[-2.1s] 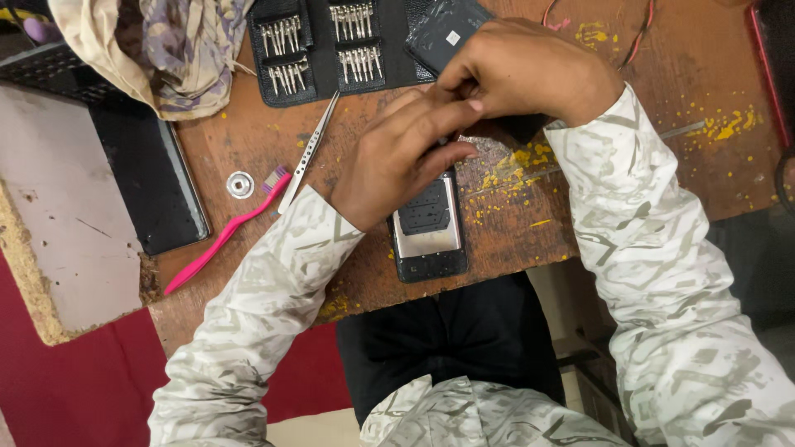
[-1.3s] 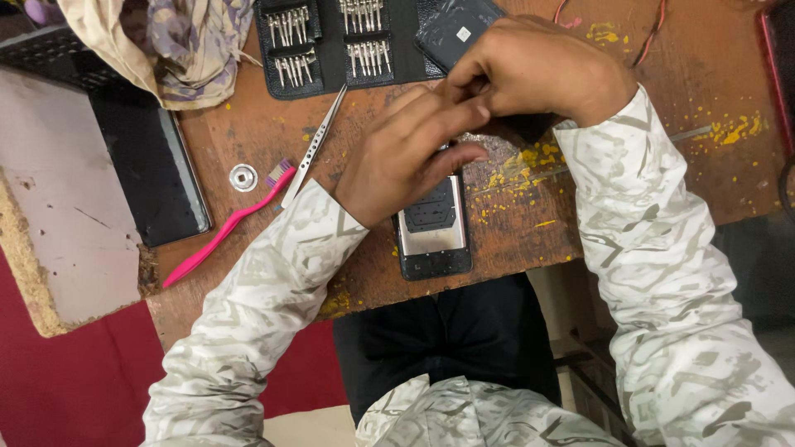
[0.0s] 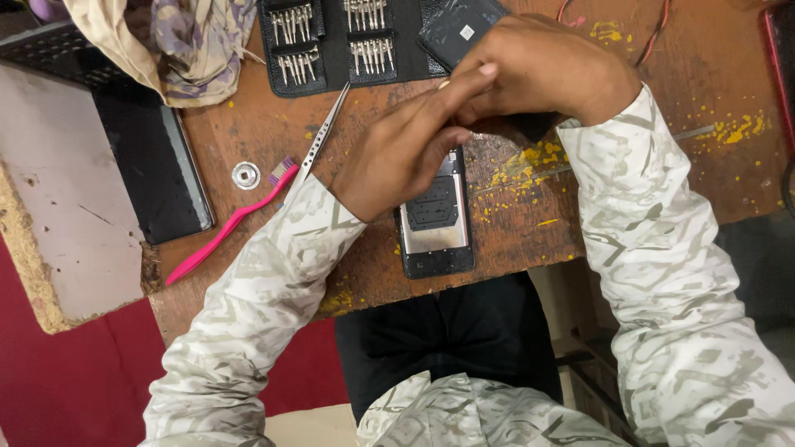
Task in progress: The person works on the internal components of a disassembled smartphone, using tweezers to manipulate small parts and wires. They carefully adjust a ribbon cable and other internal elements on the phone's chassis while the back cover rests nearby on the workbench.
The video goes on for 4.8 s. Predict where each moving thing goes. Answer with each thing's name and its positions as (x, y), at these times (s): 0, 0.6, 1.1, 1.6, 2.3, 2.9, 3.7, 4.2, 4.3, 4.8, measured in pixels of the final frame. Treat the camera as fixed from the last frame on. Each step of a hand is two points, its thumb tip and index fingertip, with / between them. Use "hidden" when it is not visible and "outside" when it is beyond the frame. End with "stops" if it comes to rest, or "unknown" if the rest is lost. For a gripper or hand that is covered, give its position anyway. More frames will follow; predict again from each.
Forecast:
small copper-colored precision screwdriver: hidden hidden hidden hidden hidden hidden (452, 102) (433, 86) stops
left hand: (475, 139)/(485, 76) (455, 117)/(449, 62) (464, 128)/(465, 79) (463, 127)/(463, 82) (481, 148)/(498, 102) (468, 134)/(475, 79) (466, 118)/(440, 64) (449, 101)/(416, 51) stops
right hand: (471, 115)/(463, 105) (462, 115)/(465, 96) (462, 113)/(460, 98) (461, 112)/(461, 98) (476, 109)/(456, 98) (475, 107)/(474, 90) (468, 162)/(471, 148) stops

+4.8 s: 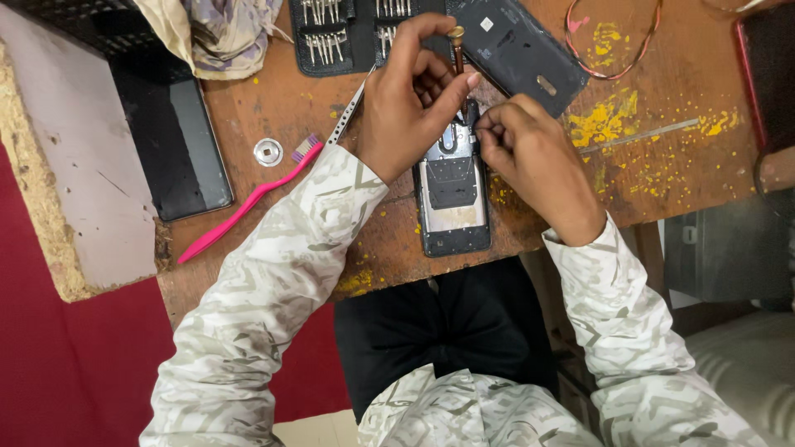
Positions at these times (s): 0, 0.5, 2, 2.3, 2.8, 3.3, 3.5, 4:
small copper-colored precision screwdriver: (458, 60) (457, 58) (457, 59) (456, 57) (460, 66) (471, 82) (475, 84) (478, 87)
left hand: (473, 77)/(448, 23) (470, 75)/(445, 20) (471, 75)/(446, 20) (470, 74)/(446, 18) (470, 76)/(451, 19) (475, 94)/(470, 42) (477, 102)/(475, 52) (479, 104)/(481, 56)
right hand: (483, 139)/(486, 125) (486, 136)/(490, 123) (479, 134)/(485, 117) (483, 139)/(490, 123) (487, 146)/(494, 125) (475, 162)/(489, 132) stops

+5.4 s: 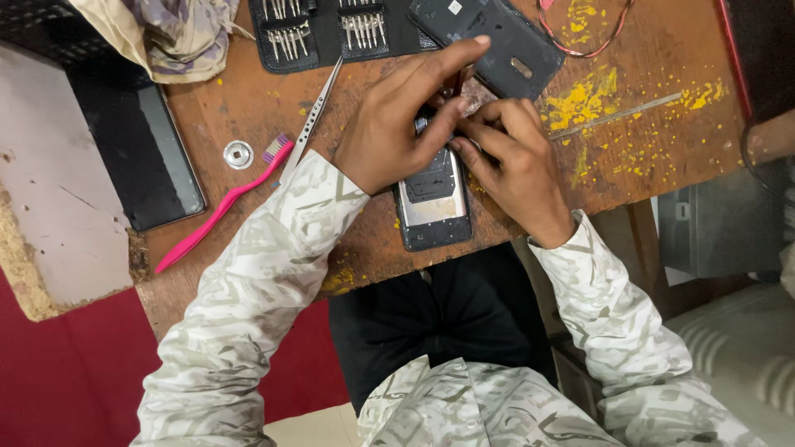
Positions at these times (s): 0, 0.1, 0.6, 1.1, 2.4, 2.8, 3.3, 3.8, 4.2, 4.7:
small copper-colored precision screwdriver: (457, 84) (457, 83) (452, 74) (457, 82) (450, 78) (449, 74) (432, 62) (439, 64) (411, 51) (420, 54)
left hand: (457, 100)/(473, 48) (457, 97)/(472, 49) (460, 91)/(458, 34) (460, 98)/(468, 43) (458, 91)/(460, 40) (460, 90)/(456, 33) (450, 70)/(423, 18) (456, 78)/(436, 22) (429, 50)/(398, 14) (436, 55)/(406, 12)
right hand: (457, 143)/(459, 121) (457, 144)/(458, 121) (456, 143)/(460, 122) (458, 143)/(459, 122) (458, 142)/(461, 122) (457, 141)/(459, 121) (457, 139)/(461, 120) (458, 137)/(464, 121) (460, 133)/(464, 120) (460, 127)/(462, 116)

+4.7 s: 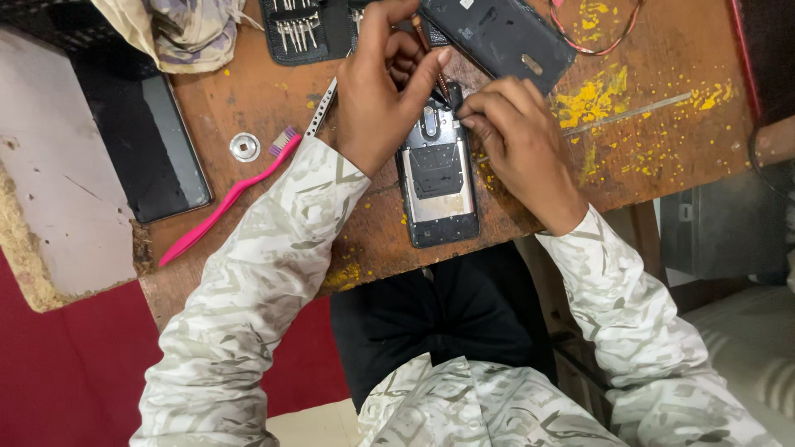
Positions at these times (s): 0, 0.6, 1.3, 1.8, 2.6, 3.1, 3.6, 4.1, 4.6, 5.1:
small copper-colored precision screwdriver: (427, 47) (446, 60) (449, 66) (461, 71) (482, 81) (479, 72) (467, 77) (459, 61) (466, 67) (462, 68)
left hand: (443, 49)/(414, 4) (456, 76)/(438, 21) (456, 81)/(448, 29) (486, 101)/(488, 70) (488, 99)/(489, 51) (484, 92)/(493, 31) (470, 93)/(487, 32) (462, 73)/(470, 15) (469, 80)/(482, 28) (465, 79)/(477, 30)
right hand: (466, 122)/(469, 111) (478, 120)/(475, 105) (478, 121)/(471, 103) (473, 118)/(477, 101) (501, 85)/(495, 78) (505, 79)/(497, 68) (505, 79)/(497, 69) (502, 82)/(494, 72) (499, 83)/(492, 75) (499, 83)/(491, 78)

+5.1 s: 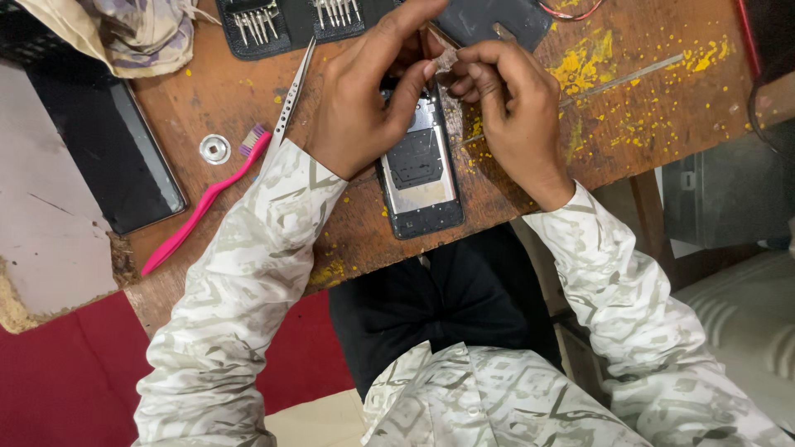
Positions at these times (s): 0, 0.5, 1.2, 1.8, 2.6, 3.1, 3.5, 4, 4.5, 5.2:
small copper-colored precision screwdriver: (425, 50) (429, 52) (435, 59) (436, 58) (413, 48) (408, 43) (395, 32) (400, 34) stops
left hand: (431, 61)/(433, 6) (438, 67)/(441, 9) (435, 67)/(447, 13) (446, 78)/(445, 7) (425, 66)/outside (424, 60)/outside (415, 47)/outside (417, 47)/outside stops
right hand: (473, 61)/(464, 57) (472, 62)/(463, 58) (474, 62)/(463, 57) (473, 63)/(463, 53) (471, 83)/(459, 74) (471, 83)/(457, 74) (452, 107)/(448, 96) (445, 110)/(442, 98) (446, 110)/(449, 93) (443, 95)/(449, 88)

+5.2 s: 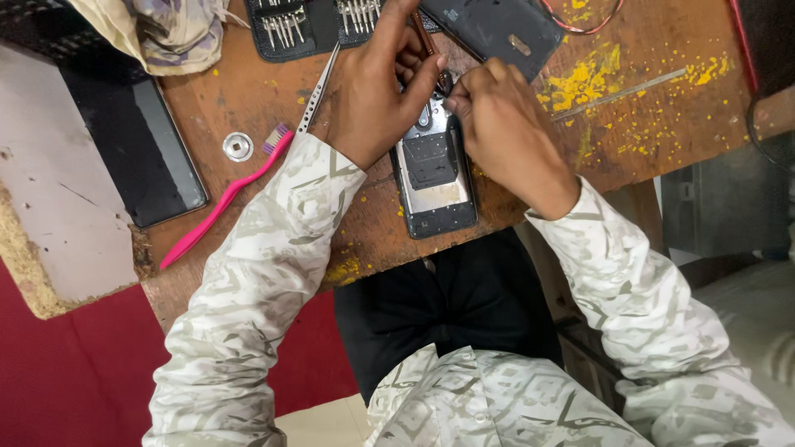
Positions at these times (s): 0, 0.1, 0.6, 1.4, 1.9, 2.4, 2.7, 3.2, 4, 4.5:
right hand: (457, 103)/(463, 97) (458, 103)/(467, 98) (455, 100)/(468, 93) (455, 98)/(468, 91) (523, 25)/(534, 28) (551, 1)/(542, 4) (554, 41)/(564, 32) (540, 56)/(543, 51) (533, 40)/(541, 33) (515, 31)/(537, 8)

